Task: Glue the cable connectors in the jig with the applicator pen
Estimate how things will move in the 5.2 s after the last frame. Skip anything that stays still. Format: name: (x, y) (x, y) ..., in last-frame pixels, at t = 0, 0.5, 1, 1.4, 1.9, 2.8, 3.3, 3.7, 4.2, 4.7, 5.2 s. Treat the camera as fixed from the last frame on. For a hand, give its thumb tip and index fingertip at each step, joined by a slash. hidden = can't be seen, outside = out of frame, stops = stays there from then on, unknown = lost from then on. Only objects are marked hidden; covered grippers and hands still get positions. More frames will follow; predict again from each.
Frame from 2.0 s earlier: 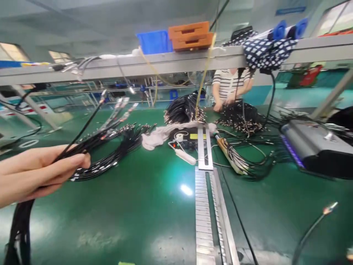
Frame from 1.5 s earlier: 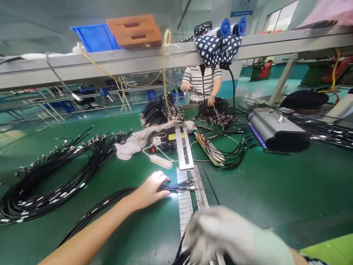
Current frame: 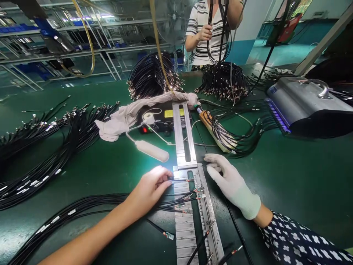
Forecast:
bundle of black cables with connectors: (83, 205) (88, 202) (93, 200) (76, 213) (82, 212) (102, 195) (106, 194) (106, 192) (98, 196) (94, 199) (94, 199)
left hand: (170, 180)/(172, 180) (172, 179)/(181, 179) (166, 181)/(181, 179) (179, 181)/(191, 177) (173, 196)/(175, 197) (168, 182)/(172, 187) (167, 183)/(176, 182) (166, 185)/(178, 182) (163, 192)/(179, 185) (173, 199)/(176, 199) (178, 191)/(184, 192)
right hand: (209, 167)/(205, 159) (209, 167)/(204, 160) (208, 168)/(203, 161) (212, 175)/(206, 170) (214, 180)/(203, 174) (217, 171)/(211, 166) (216, 172)/(210, 167) stops

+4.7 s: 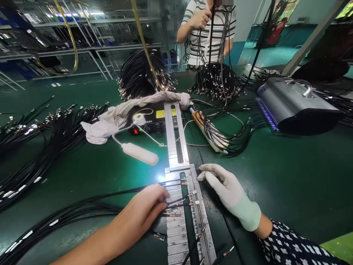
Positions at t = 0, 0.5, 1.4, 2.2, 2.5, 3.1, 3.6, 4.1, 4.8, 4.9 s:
bundle of black cables with connectors: (74, 211) (74, 210) (89, 202) (80, 210) (87, 206) (93, 205) (79, 214) (49, 235) (57, 227) (60, 225)
left hand: (164, 203)/(167, 204) (169, 195)/(175, 196) (156, 199)/(173, 190) (162, 199)/(175, 194) (160, 201)/(177, 196) (165, 201)/(177, 195) (172, 202)/(181, 196) (163, 237)/(168, 238) (158, 209)/(161, 216) (159, 209)/(164, 212)
right hand: (206, 172)/(200, 170) (205, 173)/(201, 169) (204, 173)/(199, 170) (207, 184)/(201, 181) (206, 183)/(200, 181) (206, 184)/(201, 180) (207, 182)/(200, 180) (213, 242)/(200, 233) outside unknown

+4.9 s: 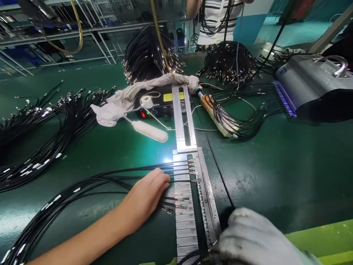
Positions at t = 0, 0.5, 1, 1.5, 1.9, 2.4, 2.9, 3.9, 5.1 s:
bundle of black cables with connectors: (83, 188) (95, 180) (105, 177) (82, 188) (72, 197) (92, 184) (99, 180) (78, 192) (105, 178)
left hand: (168, 184)/(172, 187) (171, 184)/(177, 179) (171, 183)/(180, 179) (165, 195)/(178, 183) (162, 210)/(163, 215) (177, 187)/(187, 184) (172, 191)/(185, 183) (169, 198)/(178, 194) (169, 199)/(187, 187)

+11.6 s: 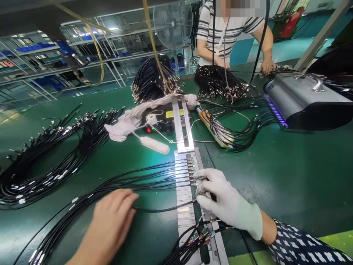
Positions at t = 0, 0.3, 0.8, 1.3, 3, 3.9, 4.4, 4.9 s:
bundle of black cables with connectors: (91, 197) (90, 197) (107, 184) (114, 181) (64, 215) (64, 197) (73, 195) (95, 179)
left hand: (138, 211)/(143, 200) (173, 201)/(180, 201) (164, 196)/(181, 190) (166, 196)/(180, 188) outside (112, 230)/(110, 235) (163, 206)/(168, 205) (165, 198)/(182, 194)
right hand: (202, 194)/(202, 199) (209, 182)/(203, 178) (209, 177)/(204, 176) (210, 177)/(205, 176) (198, 179)/(199, 168) (203, 178)/(202, 172) (210, 181)/(206, 173) (210, 180)/(206, 173)

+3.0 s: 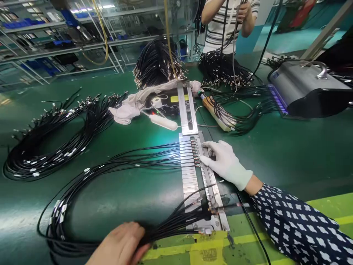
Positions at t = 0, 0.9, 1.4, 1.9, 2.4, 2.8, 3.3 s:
bundle of black cables with connectors: (83, 179) (81, 164) (90, 161) (109, 148) (106, 152) (80, 168) (89, 159)
left hand: (144, 240)/(145, 233) (125, 194)/(123, 198) (170, 176)/(174, 177) (171, 171)/(186, 168) (174, 179)/(186, 169) (171, 198)/(170, 204) (184, 175)/(191, 176)
right hand: (201, 156)/(202, 148) (206, 156)/(204, 152) (212, 158)/(209, 152) (212, 157)/(208, 151) (213, 156)/(209, 152) stops

